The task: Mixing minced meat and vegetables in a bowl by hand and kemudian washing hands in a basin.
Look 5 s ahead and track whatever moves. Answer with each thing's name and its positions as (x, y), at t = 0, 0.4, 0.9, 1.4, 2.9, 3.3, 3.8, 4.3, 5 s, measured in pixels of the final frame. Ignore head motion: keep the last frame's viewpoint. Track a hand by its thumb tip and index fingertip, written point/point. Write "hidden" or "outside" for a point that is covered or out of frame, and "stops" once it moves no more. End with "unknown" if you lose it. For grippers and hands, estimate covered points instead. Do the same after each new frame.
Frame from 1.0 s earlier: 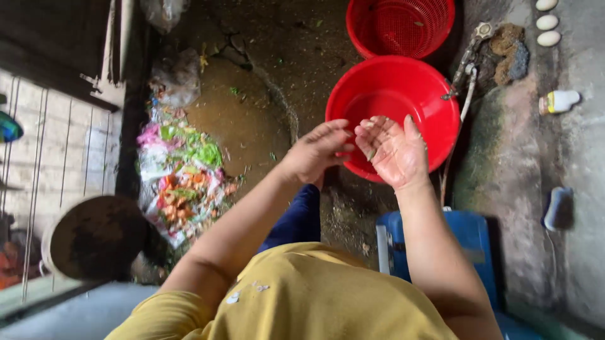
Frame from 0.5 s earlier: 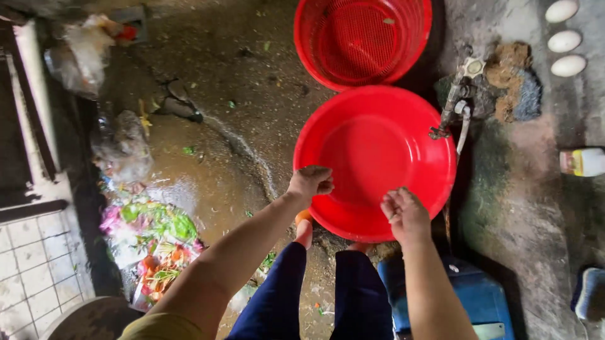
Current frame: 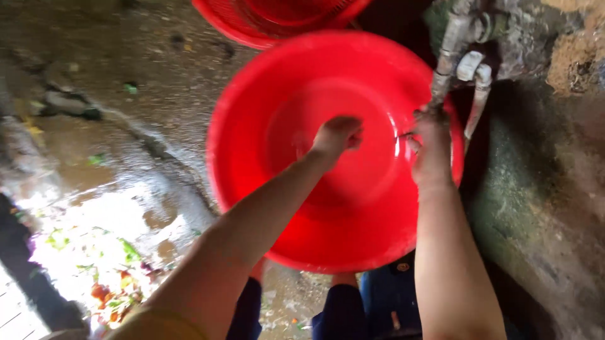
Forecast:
red plastic basin: (335, 151) (335, 151) (335, 151) (335, 151) (335, 151) (335, 151) (335, 151) (335, 151) (358, 164)
black tap lever handle: (410, 135) (424, 153) (440, 117) stops
left hand: (357, 120)/(360, 123) (421, 92)/(421, 101) (393, 70)/(413, 73) (405, 87)/(402, 92) (387, 91)/(391, 85) (389, 77)/(392, 66) (397, 92)/(403, 99) (393, 90)/(398, 84) (354, 144)/(354, 142)
right hand: (426, 115)/(428, 111) (417, 150)/(417, 113) (426, 59)/(413, 66) (374, 128)/(371, 124) (377, 84)/(378, 76) (404, 58)/(394, 67) (384, 80)/(386, 90) (370, 98)/(364, 104) (445, 181)/(437, 196)

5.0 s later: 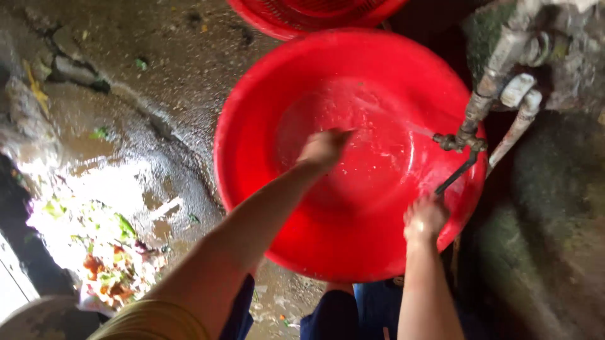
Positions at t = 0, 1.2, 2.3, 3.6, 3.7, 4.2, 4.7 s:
red plastic basin: (350, 156) (382, 269) (424, 306) hidden hidden hidden hidden
left hand: (349, 136)/(349, 134) (222, 314)/(211, 297) outside/(214, 330) outside outside outside outside
right hand: (435, 186)/(425, 200) outside/(474, 323) outside outside outside outside outside

